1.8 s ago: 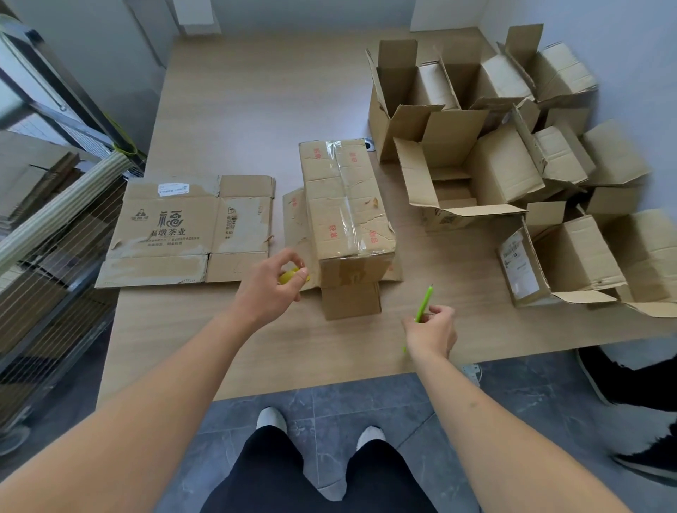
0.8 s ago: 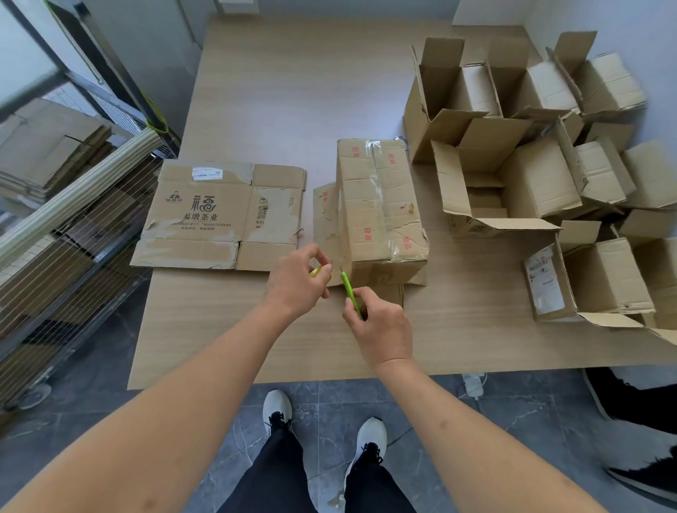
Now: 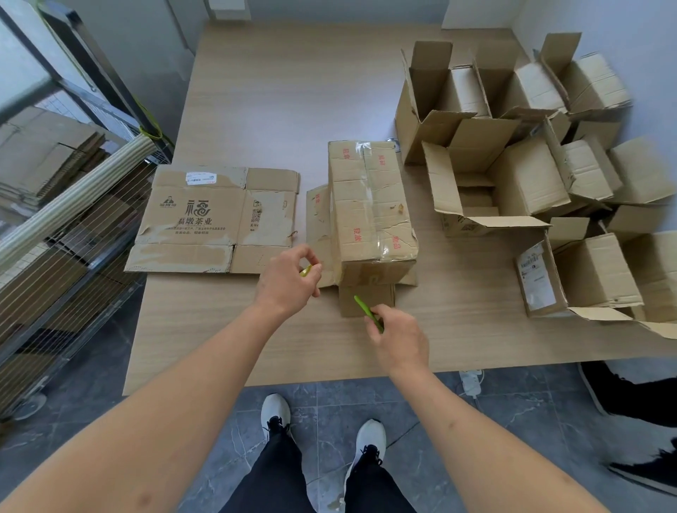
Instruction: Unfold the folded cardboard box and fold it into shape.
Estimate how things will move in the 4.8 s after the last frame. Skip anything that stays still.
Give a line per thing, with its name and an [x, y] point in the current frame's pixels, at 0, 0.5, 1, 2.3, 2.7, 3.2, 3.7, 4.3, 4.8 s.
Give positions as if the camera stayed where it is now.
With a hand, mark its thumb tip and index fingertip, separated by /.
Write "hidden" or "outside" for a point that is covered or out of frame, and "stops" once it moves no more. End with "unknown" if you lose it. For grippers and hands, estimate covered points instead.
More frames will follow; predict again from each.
brown cardboard box with red stamps: [369, 219] [369, 219] [369, 219] [362, 207] [371, 192] [343, 168] [326, 217] [354, 201] [354, 193]
green utility knife: [369, 314] [434, 308] [412, 306] [415, 288] stops
yellow tape roll: [306, 272] [314, 274] [311, 274] [294, 220] [315, 194] [276, 140] [246, 155] [290, 193] [296, 202]
left hand: [319, 263]/[318, 268] [328, 267]/[328, 270] [326, 265]/[324, 271] [304, 218]/[302, 220] [318, 182]/[317, 185] [279, 126]/[279, 129] [254, 146]/[253, 147] [295, 181]/[294, 184] [303, 192]/[300, 196]
right hand: [369, 315]/[371, 316] [431, 316]/[441, 309] [431, 288]/[434, 282] [338, 223]/[374, 202] [344, 198]/[400, 171] [334, 180]/[377, 141] [368, 241]/[325, 186] [324, 211]/[346, 181] [364, 235]/[337, 187]

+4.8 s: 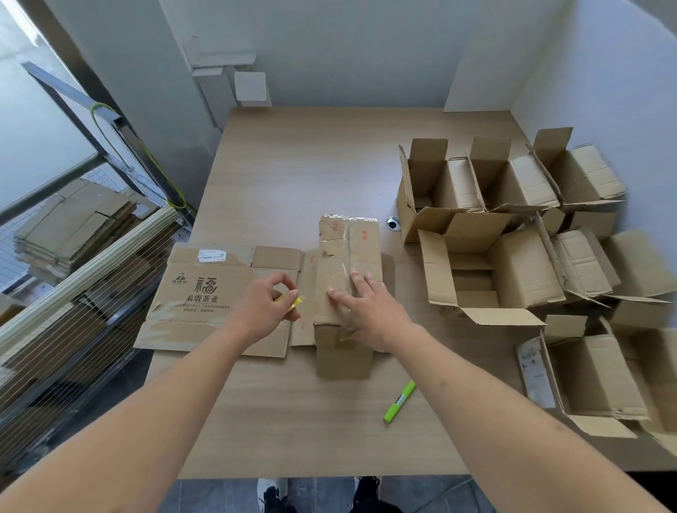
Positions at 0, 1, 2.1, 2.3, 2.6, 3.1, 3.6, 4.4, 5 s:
yellow tape roll: [290, 303] [311, 305] [317, 330] [315, 330] [317, 330] [319, 332] [320, 330] [316, 335] [299, 333]
left hand: [297, 293]/[294, 296] [333, 309]/[340, 264] [336, 326]/[342, 292] [336, 324]/[341, 292] [336, 325]/[340, 294] [338, 327]/[343, 297] [340, 326]/[343, 297] [320, 334]/[339, 301] [317, 329]/[320, 301]
right hand: [356, 330]/[331, 283] [368, 305]/[364, 306] [406, 332]/[403, 334] [406, 331]/[402, 333] [403, 333]/[399, 333] [397, 333]/[409, 327] [389, 337]/[388, 319] [357, 329]/[352, 330] [360, 332]/[358, 322]

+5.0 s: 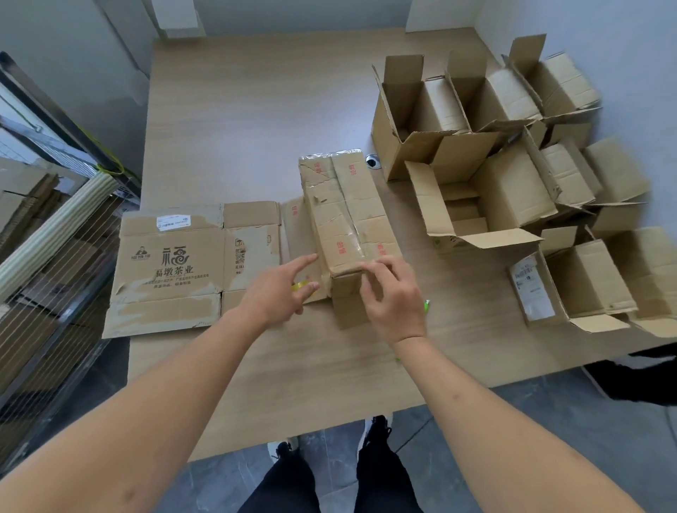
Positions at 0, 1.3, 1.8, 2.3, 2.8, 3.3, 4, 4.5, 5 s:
green utility knife: [425, 309] [336, 310] [330, 307] [388, 332] [420, 316] [403, 310] stops
yellow tape roll: [299, 288] [292, 289] [297, 291] [297, 288] [308, 291] [306, 295] [286, 296] [267, 304] [262, 300]
left hand: [318, 281]/[316, 251] [309, 279]/[307, 286] [314, 281]/[314, 287] [311, 277]/[312, 285] [318, 281]/[319, 287] [311, 283]/[311, 288] [295, 293]/[292, 297] [278, 273]/[276, 280] [275, 264]/[272, 270]
right hand: [368, 275]/[364, 265] [336, 316]/[342, 318] [330, 316]/[337, 319] [392, 334]/[396, 335] [419, 320]/[431, 321] [370, 274]/[373, 258] [332, 284]/[344, 268] [314, 253]/[317, 256] [281, 266]/[285, 268]

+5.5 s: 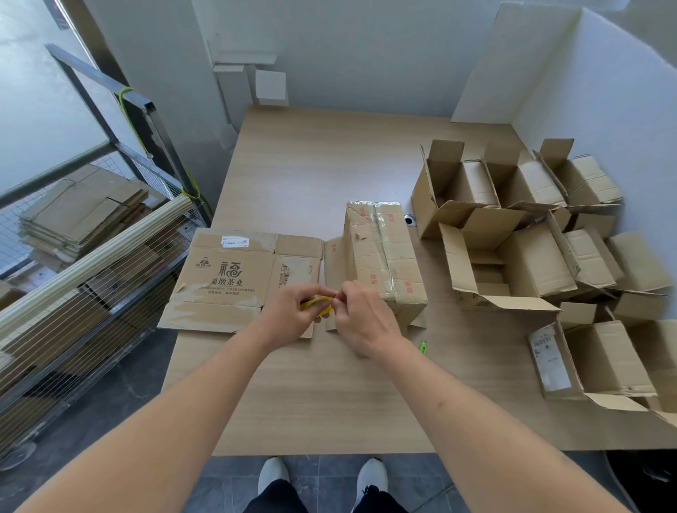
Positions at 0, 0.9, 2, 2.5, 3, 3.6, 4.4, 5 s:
yellow tape roll: [317, 307] [311, 351] [303, 370] stops
left hand: [327, 304]/[337, 299] [316, 362]/[322, 333] [358, 332]/[375, 307] [359, 333]/[376, 308] [359, 337]/[375, 311] [360, 329]/[382, 307] [332, 296]/[351, 271] [316, 266]/[318, 241]
right hand: [335, 297]/[339, 305] [389, 324]/[378, 296] [418, 332]/[418, 326] [426, 326]/[428, 328] [430, 327]/[430, 329] [398, 335]/[396, 312] [361, 297]/[397, 270] [378, 281]/[422, 241]

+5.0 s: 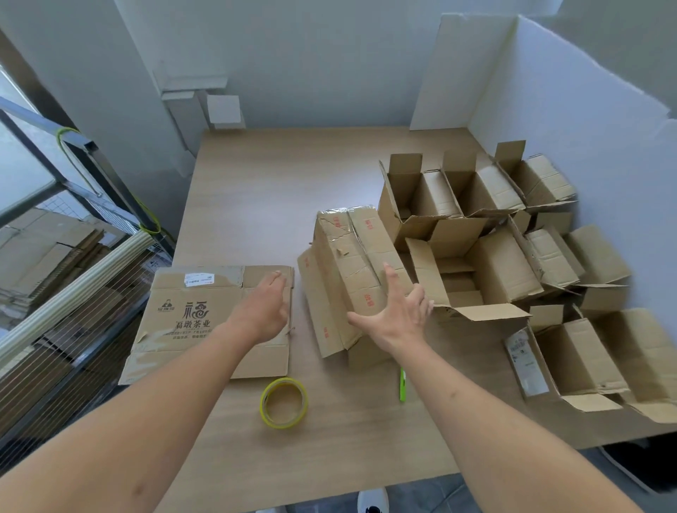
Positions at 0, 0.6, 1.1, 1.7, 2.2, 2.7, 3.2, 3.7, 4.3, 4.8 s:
brown cardboard box with red stamps: [355, 281] [321, 321] [331, 294] [350, 288] [346, 293] [342, 295] [347, 290] [354, 285] [352, 256] [358, 284]
left hand: [281, 301]/[282, 274] [291, 302]/[291, 271] [291, 303]/[285, 278] [298, 313]/[315, 284] [318, 337]/[319, 318] [300, 339]/[320, 316] [316, 333]/[330, 313] [304, 345]/[328, 297] [284, 308]/[289, 321] [305, 295]/[302, 292]
right hand: [346, 312]/[387, 264] [364, 353]/[346, 290] [351, 297]/[357, 280] [320, 321]/[354, 272] [350, 353]/[341, 283] [349, 357]/[341, 288] [356, 343]/[351, 281] [320, 320]/[358, 285] [384, 277]/[397, 268] [398, 322]/[374, 321]

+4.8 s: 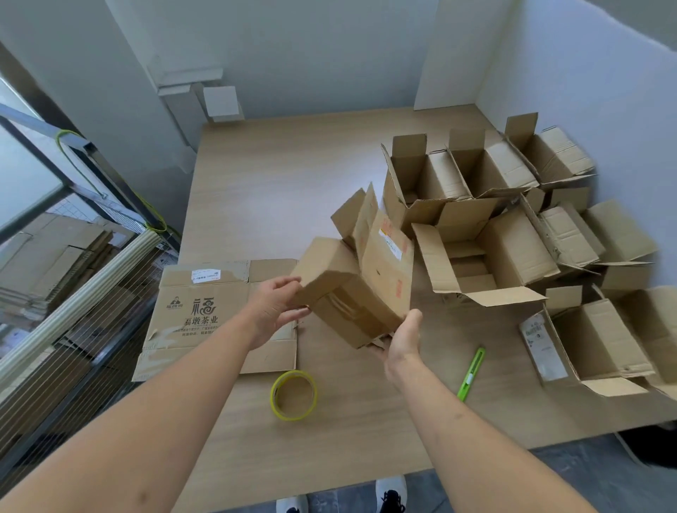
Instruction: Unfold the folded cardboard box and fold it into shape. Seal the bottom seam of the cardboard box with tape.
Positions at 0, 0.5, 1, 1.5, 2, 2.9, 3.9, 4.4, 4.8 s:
brown cardboard box with red stamps: [362, 275] [362, 291] [360, 297] [342, 287] [331, 226] [344, 174] [351, 177] stops
left hand: [308, 288]/[305, 285] [329, 341]/[304, 281] [330, 345]/[300, 284] [301, 330]/[276, 282] [294, 263]/[272, 222] [328, 198]/[321, 175] [267, 240]/[264, 218] [201, 317]/[202, 293] [186, 317]/[164, 299]
right hand: [404, 313]/[380, 312] [389, 310]/[417, 294] [365, 344]/[411, 306] [360, 332]/[379, 288] [359, 252]/[361, 219] [365, 189]/[374, 168] [288, 228]/[290, 216] [264, 311]/[277, 301] [258, 306]/[296, 292]

